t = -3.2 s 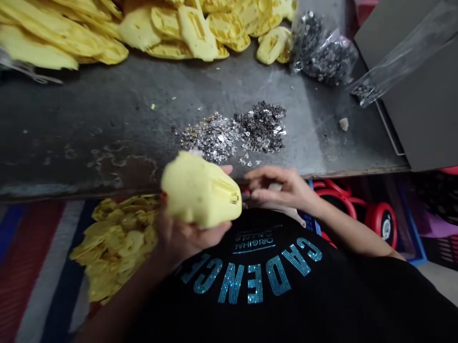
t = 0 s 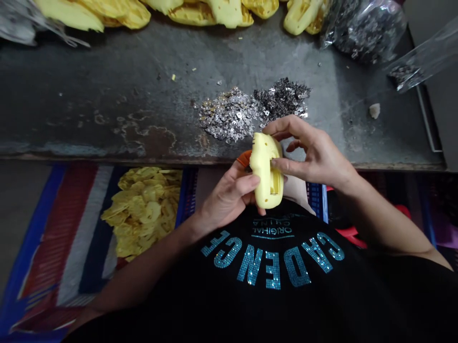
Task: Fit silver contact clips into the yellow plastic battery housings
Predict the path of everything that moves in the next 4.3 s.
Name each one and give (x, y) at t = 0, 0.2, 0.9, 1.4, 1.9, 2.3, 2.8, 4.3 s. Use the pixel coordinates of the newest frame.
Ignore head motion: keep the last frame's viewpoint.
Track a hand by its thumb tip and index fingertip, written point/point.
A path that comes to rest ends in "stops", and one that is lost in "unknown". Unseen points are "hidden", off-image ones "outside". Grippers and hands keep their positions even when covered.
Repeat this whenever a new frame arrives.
yellow plastic battery housing: (267, 171) (266, 169) (264, 177) (243, 162) (252, 159) (265, 165) (262, 171) (261, 165)
silver contact clip: hidden hidden hidden (301, 135) (302, 134) (286, 146) (274, 156) (272, 152)
left hand: (262, 175)/(263, 155) (266, 179)/(263, 153) (252, 181)/(261, 155) (232, 156)/(252, 150) (241, 151)/(262, 141) (250, 148)/(279, 153) (247, 155)/(277, 159) (246, 157)/(273, 153)
right hand: (269, 163)/(264, 136) (268, 164)/(267, 140) (277, 166)/(273, 146) (302, 135)/(302, 139) (307, 135)/(304, 133) (290, 151)/(289, 150) (276, 163)/(276, 163) (280, 166)/(269, 159)

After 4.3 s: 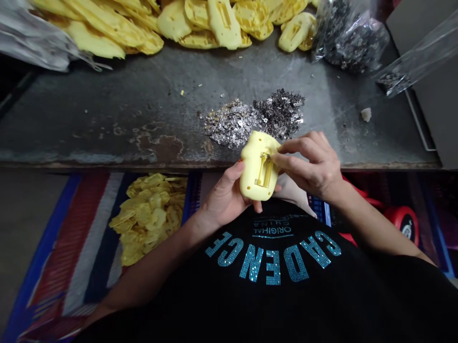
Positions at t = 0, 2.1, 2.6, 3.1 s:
yellow plastic battery housing: (224, 22) (213, 6) (237, 83) (294, 150)
right hand: (277, 167)/(267, 161) (234, 54)/(229, 34) (258, 151)/(248, 140) (282, 155)/(273, 138)

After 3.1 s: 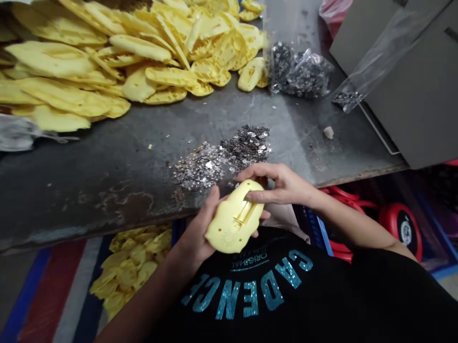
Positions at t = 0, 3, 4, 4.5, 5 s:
yellow plastic battery housing: (235, 217) hidden (224, 231) (231, 232) (228, 232)
silver contact clip: hidden (298, 159) (257, 195) (255, 199) (253, 198)
right hand: (246, 201)/(238, 182) (304, 161)/(301, 161) (262, 199)/(260, 199) (262, 203)/(259, 204) (260, 204)/(252, 206)

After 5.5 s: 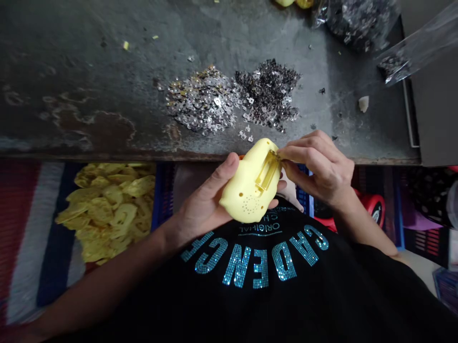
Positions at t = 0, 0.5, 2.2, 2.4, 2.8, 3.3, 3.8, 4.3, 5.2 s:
yellow plastic battery housing: (251, 181) (250, 181) (273, 189) (271, 197) (259, 175) (240, 139) (256, 166) (255, 172) (254, 170)
silver contact clip: hidden hidden hidden hidden hidden (312, 137) (277, 158) (269, 158) (268, 157)
left hand: (247, 158)/(272, 159) (235, 155)/(271, 159) (276, 213)/(286, 172) (265, 210)/(272, 174) unknown
right hand: (283, 164)/(276, 158) (287, 157)/(277, 152) (285, 179)/(290, 161) (283, 175)/(289, 156) (261, 183)/(256, 170) (316, 142)/(317, 142) (280, 166)/(276, 162) (275, 169)/(272, 166) (278, 174)/(271, 161)

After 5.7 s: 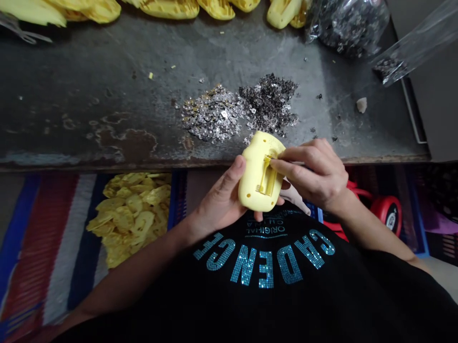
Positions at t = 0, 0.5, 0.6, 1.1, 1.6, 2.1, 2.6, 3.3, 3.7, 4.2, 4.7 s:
yellow plastic battery housing: (261, 172) (268, 167) (270, 168) (228, 155) (199, 155) (250, 177) (256, 177) (253, 175) (253, 176) (256, 178) (258, 174)
left hand: (245, 152)/(279, 154) (264, 180)/(264, 147) (267, 190)/(270, 157) (216, 178)/(220, 144) (182, 163)/(210, 146) (230, 172)/(259, 153) (237, 171)/(257, 158) (234, 170)/(257, 158) (229, 168)/(263, 160) (237, 171)/(260, 159) (257, 189)/(251, 156)
right hand: (280, 178)/(271, 167) (268, 168)/(268, 135) (270, 168)/(272, 134) (268, 144)/(264, 126) (260, 141)/(264, 148) (250, 156)/(258, 159) (251, 159)/(262, 162) (261, 159)/(262, 160) (268, 168)/(259, 160) (269, 171)/(258, 169) (258, 176)/(253, 140)

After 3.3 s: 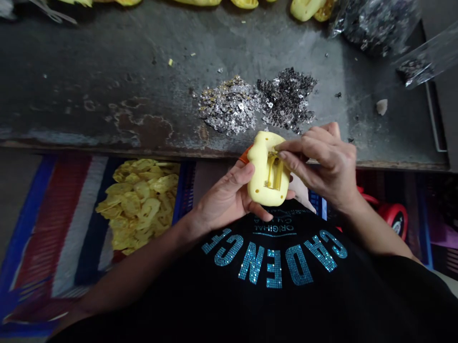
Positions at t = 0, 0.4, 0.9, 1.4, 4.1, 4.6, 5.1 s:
yellow plastic battery housing: (306, 8) (306, 8) (306, 8) (306, 8) (240, 200) (235, 170) (233, 169)
left hand: (254, 161)/(272, 153) (248, 159)/(277, 155) (256, 163)/(275, 154) (274, 183)/(267, 150) (204, 190)/(225, 168) (237, 140)/(264, 145) (236, 133)/(264, 143)
right hand: (279, 153)/(280, 154) (285, 163)/(277, 154) (286, 166)/(275, 163) (275, 170)/(272, 133) (345, 118)/(342, 113) (298, 122)/(293, 107) (335, 120)/(329, 121)

